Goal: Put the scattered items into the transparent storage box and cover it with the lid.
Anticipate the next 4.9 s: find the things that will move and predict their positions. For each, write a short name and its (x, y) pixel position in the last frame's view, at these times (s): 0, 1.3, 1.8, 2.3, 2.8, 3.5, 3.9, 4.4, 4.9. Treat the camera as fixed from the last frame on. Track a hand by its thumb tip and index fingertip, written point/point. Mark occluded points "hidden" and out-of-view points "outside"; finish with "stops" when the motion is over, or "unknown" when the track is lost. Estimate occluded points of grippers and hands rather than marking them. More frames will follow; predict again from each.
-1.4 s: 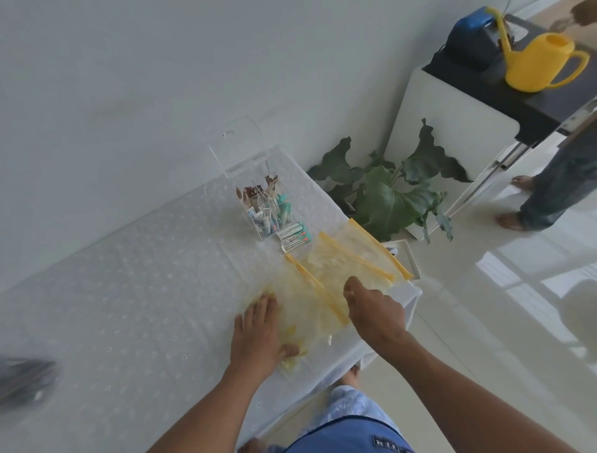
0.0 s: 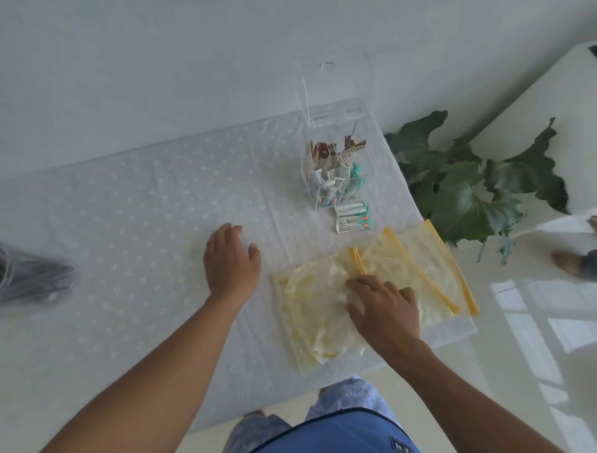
white and green sachets: (352, 210) hidden (369, 141) (350, 167) (348, 172) stops
white and green sachets: (354, 224) (354, 224) (354, 224) (354, 224) (345, 216) (372, 149) (352, 164) (341, 176) (341, 176)
left hand: (251, 244)/(237, 229) (251, 244)/(226, 221) stops
right hand: (349, 300)/(348, 281) (343, 226)/(339, 219) (368, 128)/(375, 122) (360, 164)/(352, 159) (350, 218)/(339, 202) (373, 128)/(379, 129) (352, 159)/(353, 164) (342, 51)/(368, 26) (298, 65)/(324, 47)

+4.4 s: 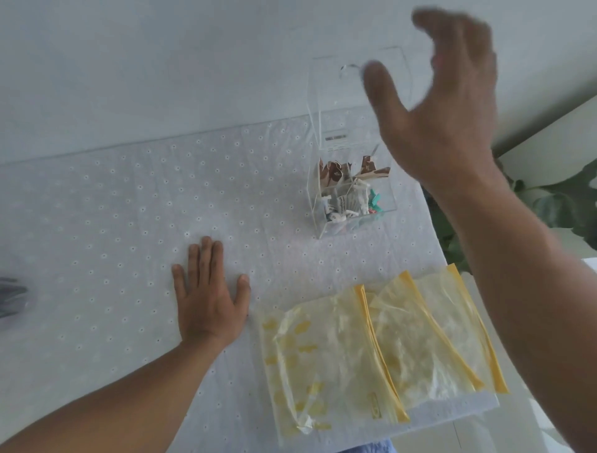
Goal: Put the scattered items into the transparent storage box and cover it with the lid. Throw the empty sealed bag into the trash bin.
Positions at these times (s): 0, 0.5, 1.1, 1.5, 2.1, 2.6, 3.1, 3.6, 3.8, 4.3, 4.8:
stack of yellow zip bags: (375, 350) (375, 350) (375, 350) (375, 350) (365, 355) (334, 341) (203, 385) outside outside outside outside
transparent storage box lid: (356, 89) (349, 87) (362, 161) (358, 170) (346, 167) (346, 167) (346, 167) hidden hidden hidden hidden
left hand: (240, 276)/(212, 245) (242, 275)/(214, 244) (241, 276)/(214, 245) (239, 275)/(213, 246) (268, 328)/(244, 287) (320, 373)/(285, 340) (177, 445)/(185, 413) outside outside outside outside
right hand: (376, 58)/(415, 22) (311, 71)/(349, 46) (327, 211)/(380, 162) (319, 224)/(373, 184) (442, 350)/(471, 330) (337, 384)/(357, 351) (181, 448)/(186, 421) outside outside outside outside

